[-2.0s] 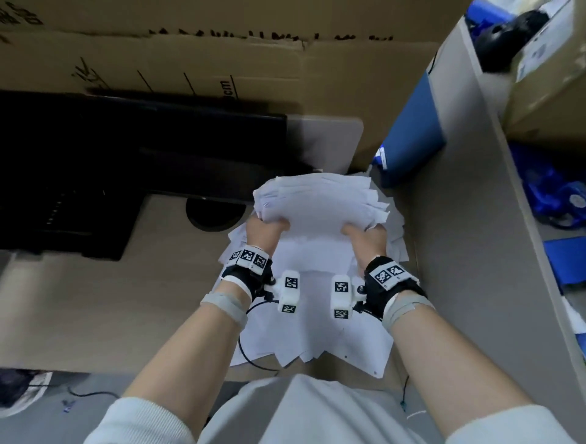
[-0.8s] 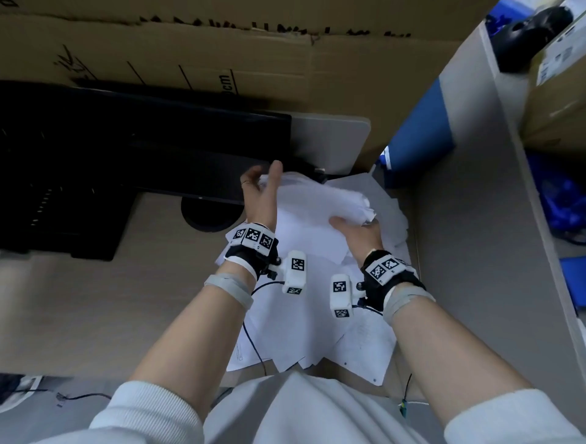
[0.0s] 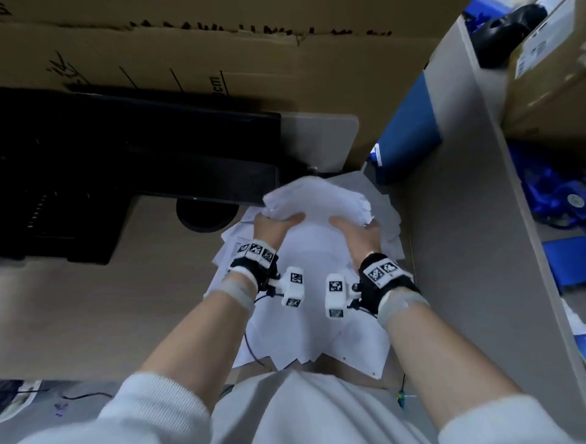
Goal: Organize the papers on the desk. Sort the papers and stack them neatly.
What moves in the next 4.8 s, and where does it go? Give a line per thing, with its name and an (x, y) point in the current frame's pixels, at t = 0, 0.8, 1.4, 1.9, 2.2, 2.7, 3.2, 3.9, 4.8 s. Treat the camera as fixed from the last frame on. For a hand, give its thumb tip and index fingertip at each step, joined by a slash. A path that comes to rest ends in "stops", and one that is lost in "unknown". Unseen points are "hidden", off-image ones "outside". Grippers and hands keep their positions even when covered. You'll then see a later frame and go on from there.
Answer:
bundle of white papers: (316, 220) (306, 233) (189, 255) (16, 278) outside outside outside outside outside
left hand: (305, 212)/(293, 209) (280, 244)/(275, 241) (188, 299)/(188, 266) (25, 271)/(49, 279) outside/(6, 281) outside outside outside outside
right hand: (334, 218)/(345, 214) (331, 229)/(334, 226) (232, 258)/(225, 258) (18, 311)/(38, 259) outside/(1, 264) outside outside outside (23, 341)/(27, 342)

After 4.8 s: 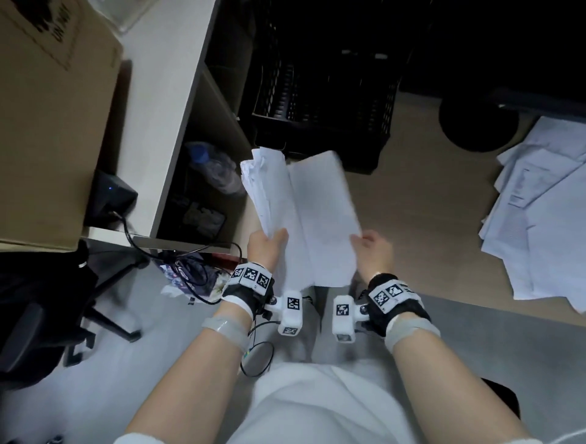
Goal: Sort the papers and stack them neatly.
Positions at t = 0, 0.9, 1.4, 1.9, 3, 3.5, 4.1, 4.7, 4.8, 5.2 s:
bundle of white papers: (277, 215) (301, 214) (328, 225) (325, 223) (366, 200) (296, 211) (274, 199) (355, 203) (374, 208) (393, 220)
blank white sheet: (322, 220) (335, 224) (335, 224) (335, 224) (335, 224) hidden hidden hidden hidden hidden
blank white sheet: hidden hidden hidden hidden (390, 196) (344, 212) (322, 207) (297, 217) stops
left hand: (283, 231)/(282, 232) (299, 213)/(310, 226) (333, 229)/(333, 237) (324, 230)/(315, 232) (382, 222)/(376, 221) (298, 227)/(294, 231) (280, 213)/(275, 222) (349, 204)/(358, 221) (377, 216)/(380, 228) (394, 233)/(385, 239)
right hand: (352, 237)/(351, 239) (304, 255)/(318, 219) (333, 256)/(347, 228) (377, 239)/(372, 248) (404, 213)/(407, 235) (364, 226)/(367, 236) (331, 230)/(342, 224) (359, 239)/(366, 208) (376, 248)/(386, 215) (446, 247)/(437, 253)

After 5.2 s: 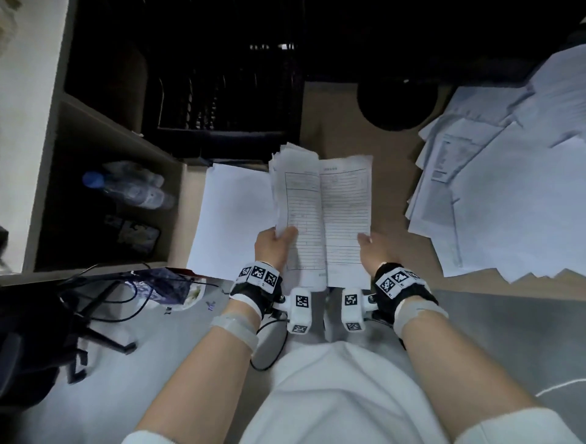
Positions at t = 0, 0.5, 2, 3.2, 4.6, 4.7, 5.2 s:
bundle of white papers: (299, 215) (280, 196) (334, 201) (228, 195) (354, 192) (366, 188) (314, 198)
messy pile of loose papers: (513, 183) (513, 183) (513, 183) (513, 183) (549, 162) (567, 161) (554, 170)
printed form sheet: (346, 222) (341, 209) (361, 173) (361, 173) hidden hidden hidden
printed form sheet: hidden hidden hidden (326, 208) (381, 177) (381, 177) (360, 198)
left hand: (298, 228)/(296, 235) (278, 214)/(280, 220) (321, 214)/(325, 214) (242, 215)/(242, 224) (356, 213)/(358, 223) (368, 207)/(369, 219) (317, 219)/(321, 231)
right hand: (361, 233)/(360, 240) (335, 214)/(367, 195) (364, 191)/(360, 188) (374, 215)/(344, 199) (441, 215)/(457, 204) (452, 212)/(465, 204) (374, 215)/(383, 208)

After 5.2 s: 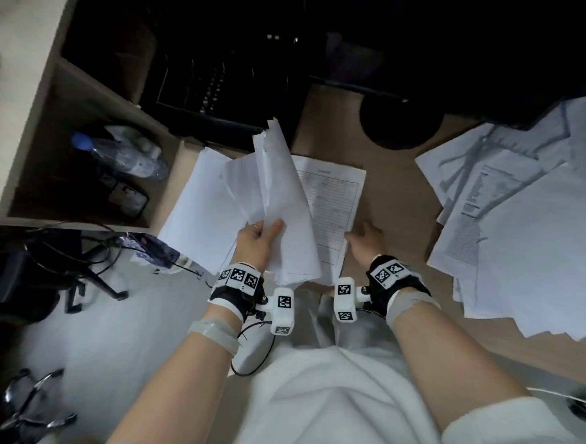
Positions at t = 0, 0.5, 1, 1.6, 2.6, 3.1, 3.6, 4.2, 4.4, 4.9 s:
bundle of white papers: (282, 203) (232, 197) (272, 195) (371, 208) (340, 213) (322, 207) (319, 219) (371, 212) (362, 215) (178, 205)
printed form sheet: (328, 212) (292, 210) (273, 210) stops
sheet with printed text: hidden hidden hidden hidden (401, 219) (390, 239) (392, 240) (334, 241) stops
blank white sheet: hidden hidden hidden hidden hidden hidden hidden (409, 200) (396, 220) (255, 207)
left hand: (281, 224)/(280, 236) (233, 215)/(235, 228) (263, 203)/(269, 219) (397, 220)/(379, 213) (333, 232)/(337, 224) (316, 226)/(321, 224) (312, 230)/(308, 252) (357, 222)/(356, 241) (373, 245)/(367, 241) (196, 226)/(194, 247)
right hand: (343, 232)/(358, 226) (306, 218)/(334, 211) (319, 217)/(324, 208) (387, 247)/(382, 208) (430, 205)/(414, 224) (431, 254)/(430, 258) (411, 261)/(432, 257) (429, 222)/(423, 229) (401, 225)/(397, 225) (284, 231)/(291, 239)

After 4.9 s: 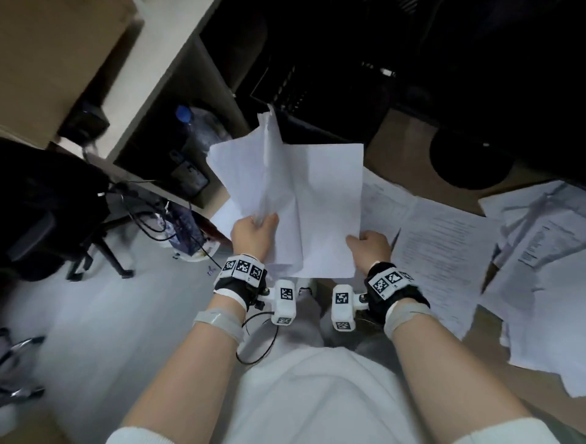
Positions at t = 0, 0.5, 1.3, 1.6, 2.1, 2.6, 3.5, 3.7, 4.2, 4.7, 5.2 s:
bundle of white papers: (266, 190) (228, 187) (275, 171) (284, 169) (282, 163) (296, 159) (297, 186) (301, 192) (313, 193) (329, 196) (362, 215)
blank white sheet: (325, 211) (289, 199) (252, 204) stops
faintly printed sheet: hidden hidden hidden hidden (323, 173) (344, 191) (364, 225) (365, 229) (367, 222) (372, 214) (372, 214)
left hand: (275, 214)/(269, 234) (234, 208)/(220, 224) (274, 188)/(284, 199) (286, 185)/(279, 209) (283, 189)/(286, 196) (304, 174)/(301, 195) (297, 207)/(297, 211) (299, 213)/(299, 217) (309, 203)/(299, 220) (329, 220)/(329, 226) (357, 233)/(358, 238)
right hand: (351, 239)/(359, 248) (285, 228)/(288, 240) (270, 211)/(301, 185) (283, 215)/(311, 188) (314, 176)/(312, 187) (334, 197)/(328, 196) (395, 268)/(392, 274) (378, 271)/(375, 282) (366, 245)/(380, 239) (326, 232)/(348, 215) (427, 261)/(434, 264)

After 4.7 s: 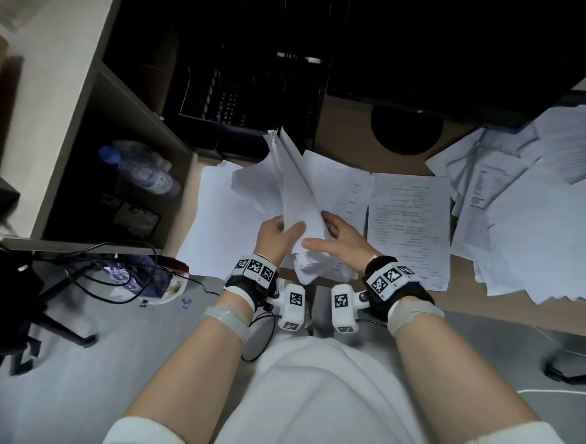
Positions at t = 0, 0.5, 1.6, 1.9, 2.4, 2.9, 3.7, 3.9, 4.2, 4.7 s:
bundle of white papers: (293, 201) (330, 210) (190, 218) (178, 221) (202, 216) (311, 199) (402, 220) (377, 218) (288, 218) (172, 214)
blank white sheet: hidden (377, 209) (253, 217) (235, 211) (242, 220) (242, 220) (242, 220) (242, 220) (242, 220) hidden
blank white sheet: hidden hidden hidden hidden hidden hidden (439, 213) (418, 213) (339, 217) (241, 212)
left hand: (301, 225)/(302, 231) (331, 229)/(334, 233) (205, 239)/(205, 240) (188, 245)/(190, 249) (212, 241)/(214, 244) (319, 221)/(316, 218) (395, 247)/(398, 240) (373, 245)/(373, 239) (292, 241)/(295, 240) (184, 241)/(191, 241)
right hand: (303, 239)/(316, 214) (397, 234)/(403, 233) (276, 242)/(279, 241) (250, 250)/(254, 261) (256, 236)/(267, 235) (331, 234)/(329, 211) (455, 236)/(448, 236) (435, 238)/(450, 253) (369, 246)/(372, 253) (264, 246)/(268, 254)

